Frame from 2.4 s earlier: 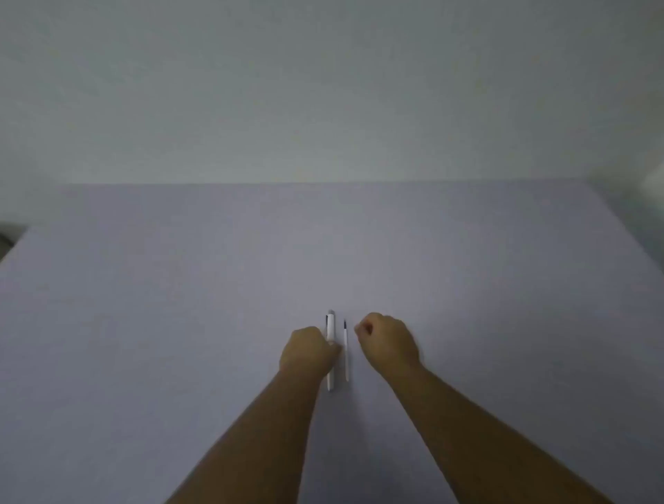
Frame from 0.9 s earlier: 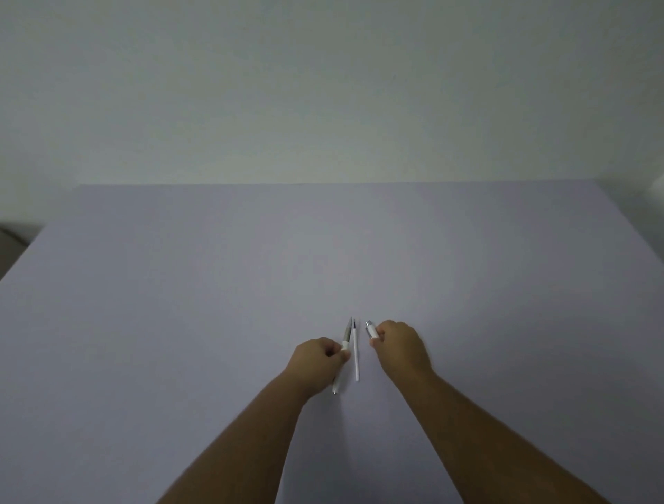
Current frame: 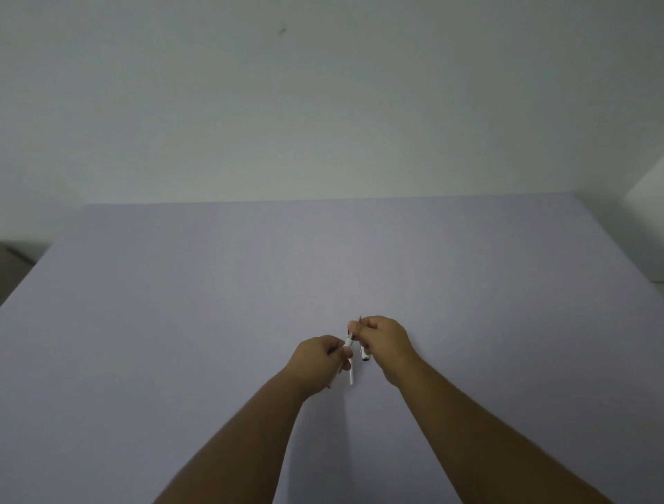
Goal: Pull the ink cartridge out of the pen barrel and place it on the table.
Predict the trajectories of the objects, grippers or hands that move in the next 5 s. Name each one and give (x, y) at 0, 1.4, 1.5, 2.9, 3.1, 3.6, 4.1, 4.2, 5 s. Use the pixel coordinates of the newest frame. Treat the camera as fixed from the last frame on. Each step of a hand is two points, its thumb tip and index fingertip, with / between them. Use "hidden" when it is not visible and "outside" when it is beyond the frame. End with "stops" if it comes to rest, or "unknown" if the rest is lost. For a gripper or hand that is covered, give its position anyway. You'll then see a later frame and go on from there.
white pen barrel: (339, 363) (343, 347) (343, 346) (341, 344) (341, 345) (337, 363) (341, 367) stops
silver pen tip section: (354, 330) (359, 330) (360, 327) (362, 316) (364, 312) (382, 321) (374, 342) (376, 343) (377, 348)
left hand: (343, 344)/(349, 356) (342, 339)/(343, 351) (342, 338)/(344, 350) (342, 339)/(343, 353) (345, 340)/(351, 333) (342, 342)/(352, 339) (348, 350)/(355, 344) stops
right hand: (350, 322)/(349, 335) (352, 324)/(350, 325) (353, 321)/(352, 329) (363, 323)/(349, 310) (363, 313)/(356, 299) (382, 319)/(381, 311) (384, 346)/(377, 343) (383, 347)/(378, 344) (377, 326)/(374, 331)

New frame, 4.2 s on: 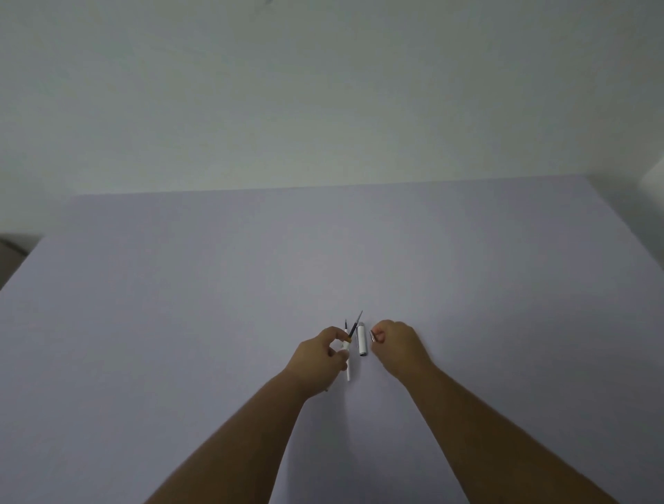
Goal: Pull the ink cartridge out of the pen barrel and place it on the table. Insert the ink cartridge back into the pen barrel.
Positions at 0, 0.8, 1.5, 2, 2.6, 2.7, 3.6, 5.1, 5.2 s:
white pen barrel: (337, 365) (341, 361) (341, 351) (338, 344) (331, 345) (329, 345) (320, 349) (338, 344) (338, 344)
silver pen tip section: (373, 337) (375, 343) (375, 343) (375, 343) (375, 343) hidden hidden (373, 303) (370, 297)
white ink cartridge: (348, 351) (348, 351) (348, 351) (348, 351) (348, 351) (348, 351) (346, 314) (349, 322) (350, 321)
clear ink cartridge with black end: (354, 329) (359, 327) (394, 345) (391, 347) hidden hidden hidden (398, 371) (398, 371)
left hand: (344, 345)/(352, 338) (349, 342)/(355, 337) (342, 350)/(341, 337) (340, 345)/(339, 343) (335, 347)/(329, 347) (333, 348)/(327, 347) (324, 352)/(319, 350) (343, 342)/(341, 340) (344, 343)/(342, 340)
right hand: (381, 341)/(376, 338) (374, 320)/(371, 325) (388, 329)/(392, 341) (386, 329)/(392, 339) (385, 326)/(384, 331) (368, 326)/(365, 332) (350, 304)/(350, 312) (374, 295)/(369, 300) (373, 292)/(367, 296)

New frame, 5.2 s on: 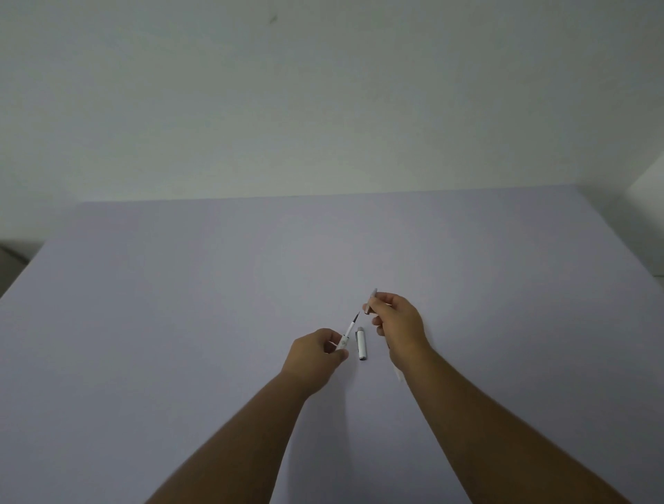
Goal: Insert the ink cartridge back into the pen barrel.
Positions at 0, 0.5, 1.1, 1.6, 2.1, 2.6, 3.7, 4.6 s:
silver pen tip section: (370, 302) (364, 309) (354, 326) (358, 327) (360, 327) (362, 323) stops
right hand: (373, 298)/(367, 301) (365, 304)/(364, 306) (354, 324)/(351, 322) (345, 322)/(354, 331) (346, 316)/(366, 335) (343, 320)/(352, 325) (347, 310)/(362, 328) (347, 313)/(366, 329)

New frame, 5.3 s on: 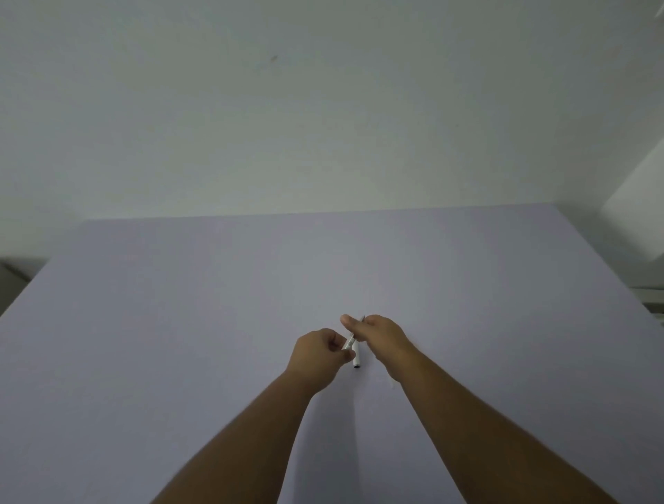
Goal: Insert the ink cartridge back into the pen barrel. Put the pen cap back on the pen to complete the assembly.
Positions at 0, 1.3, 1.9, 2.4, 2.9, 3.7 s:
white pen barrel: (345, 347) (323, 366) (325, 369) (337, 372) (343, 374) (353, 370)
white pen cap: (356, 354) (354, 352) (356, 308) (351, 330) stops
silver pen tip section: (358, 328) (333, 332) (339, 334) hidden hidden hidden
clear ink cartridge with black end: hidden hidden (388, 373) (386, 367) (385, 361) (376, 358)
left hand: (350, 350)/(347, 351) (333, 354)/(327, 355) (338, 358)/(332, 358) (346, 358)/(341, 362) (354, 359)/(349, 360) (357, 357)/(349, 357)
right hand: (342, 317)/(353, 337) (353, 342)/(360, 340) (355, 303)/(350, 308) (346, 325)/(344, 331) (382, 322)/(376, 331) (376, 351)/(378, 355)

